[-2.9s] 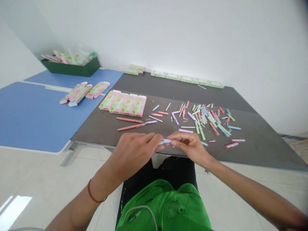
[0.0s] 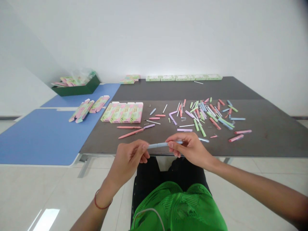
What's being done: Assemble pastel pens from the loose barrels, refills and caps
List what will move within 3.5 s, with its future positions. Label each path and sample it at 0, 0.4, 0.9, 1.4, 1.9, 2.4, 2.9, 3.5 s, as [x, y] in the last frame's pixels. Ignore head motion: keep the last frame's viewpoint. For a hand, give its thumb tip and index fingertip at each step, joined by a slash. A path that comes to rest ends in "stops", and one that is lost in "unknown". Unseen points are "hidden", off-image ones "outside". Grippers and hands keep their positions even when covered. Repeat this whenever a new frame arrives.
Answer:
light blue pen: [162, 145] [161, 145] [163, 145] [170, 139] [172, 138] [172, 138] [165, 137] [138, 136]
left hand: [150, 146]/[152, 147] [153, 149]/[154, 149] [153, 147]/[154, 146] [161, 147]/[162, 149] [168, 151]/[165, 145] [166, 150]/[164, 145] [157, 147]/[156, 142] [129, 139]/[130, 132]
right hand: [167, 143]/[166, 145] [167, 145]/[166, 146] [168, 144]/[168, 147] [182, 117]/[177, 134] [187, 115]/[186, 125] [186, 118]/[187, 126] [187, 115]/[173, 123] [187, 138]/[184, 131]

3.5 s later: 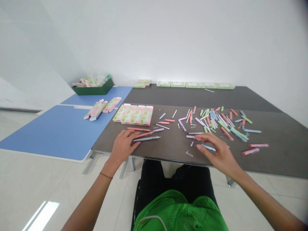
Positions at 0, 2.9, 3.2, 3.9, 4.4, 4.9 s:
light blue pen: [147, 139] [138, 136] stops
left hand: [139, 141]/[140, 134] [158, 157]/[155, 161] [158, 157]/[155, 161] [166, 148]/[168, 152] [197, 154]/[199, 157] [176, 143]/[175, 147]

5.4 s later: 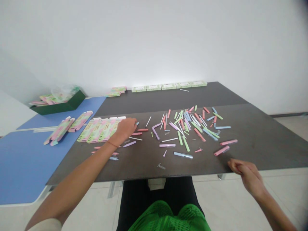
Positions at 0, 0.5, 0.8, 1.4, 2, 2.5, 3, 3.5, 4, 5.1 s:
light blue tapered front barrel: [136, 124] [136, 124] [136, 124] [136, 124] [132, 128] [133, 167] [131, 170] [131, 170] [133, 168] [114, 175]
white pen refill: [149, 121] [149, 121] [149, 121] [149, 121] [149, 121] [149, 121] [147, 121] [140, 111] [137, 114] [139, 160]
left hand: [137, 126]/[137, 127] [135, 126]/[134, 125] [144, 136]/[145, 138] [139, 127]/[138, 127] [130, 129]/[129, 129] [134, 173]/[134, 172] [132, 175]/[132, 176] [132, 176]/[132, 177] [133, 173]/[134, 172] [129, 161]/[132, 158]
right hand: [233, 165]/[241, 174] [233, 165]/[241, 174] [233, 165]/[242, 174] [234, 166]/[242, 174] [213, 151]/[209, 154] [151, 120]/[147, 122] [148, 122]/[151, 123] [141, 115]/[142, 113] [134, 118]/[137, 116] [125, 158]/[132, 160]

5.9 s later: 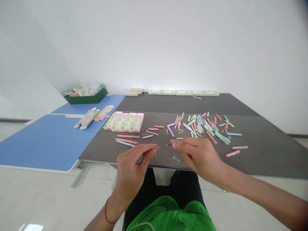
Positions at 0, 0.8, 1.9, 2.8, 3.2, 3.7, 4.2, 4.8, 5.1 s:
light blue tapered front barrel: hidden hidden hidden [145, 150] [148, 150] [143, 161] [145, 159] [151, 159] [153, 158]
white pen refill: [173, 145] [167, 150] [163, 151] [169, 146] [170, 144] [168, 160] [168, 158] [162, 159] [162, 158]
tiny metal spring: [158, 148] [161, 150] [158, 152] [165, 146] [166, 144] [165, 160] [164, 158] [160, 159] hidden
left hand: [154, 150]/[156, 148] [158, 152]/[161, 151] [161, 156]/[162, 152] [144, 153]/[144, 151] [145, 151]/[147, 152] [142, 158]/[144, 157] [142, 158]/[145, 157] [146, 159]/[149, 157] [147, 160]/[150, 157]
right hand: [180, 146]/[171, 143] [173, 151]/[165, 152] [167, 154]/[162, 153] [173, 148]/[167, 147] [175, 147]/[169, 146] [182, 172]/[169, 164] [178, 167]/[168, 160] [174, 162]/[165, 161] [173, 161]/[165, 161]

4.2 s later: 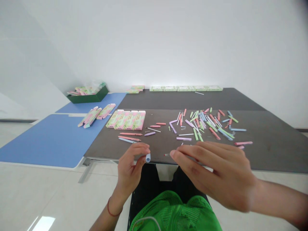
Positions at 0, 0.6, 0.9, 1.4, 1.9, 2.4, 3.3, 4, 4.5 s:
light blue tapered front barrel: [148, 157] [154, 156] [156, 155] [157, 153] [156, 152] [160, 153] [160, 153] hidden hidden
white pen refill: [171, 155] [166, 156] [165, 154] [167, 152] [168, 149] [171, 151] hidden [172, 158] [169, 152]
left hand: [145, 155]/[148, 154] [149, 156]/[152, 154] [150, 157]/[153, 154] [150, 157]/[153, 155] [150, 156]/[154, 154] [155, 157]/[158, 155] [158, 157]/[160, 155] [167, 162]/[167, 156] [162, 154]/[160, 158]
right hand: [181, 163]/[172, 157] [178, 159]/[168, 158] [176, 158]/[169, 158] [171, 153]/[166, 157] [169, 152]/[171, 147] [162, 144]/[161, 145] [156, 146]/[160, 153] [166, 138]/[167, 148] [197, 128]/[197, 132]

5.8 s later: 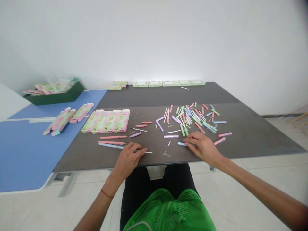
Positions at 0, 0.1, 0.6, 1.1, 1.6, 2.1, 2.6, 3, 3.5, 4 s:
small blue push button: [170, 124] [170, 124] [170, 124] [170, 124] [170, 124] [170, 124] [170, 122] [172, 123] [174, 144] [169, 149]
left hand: [143, 153]/[147, 151] [142, 153]/[147, 150] [144, 153]/[148, 145] [161, 160]/[165, 156] [166, 156]/[166, 157] [171, 156]/[172, 155] [168, 155]/[170, 155] [167, 151]/[171, 151] [168, 152]/[169, 152] [169, 152]/[166, 155]
right hand: [186, 143]/[182, 142] [187, 143]/[182, 142] [183, 146]/[182, 146] [190, 147]/[186, 145] [188, 148]/[184, 148] [183, 137]/[180, 135] [172, 123]/[172, 125] [172, 126]/[168, 120] [171, 151]/[172, 148] [167, 153]/[165, 154]

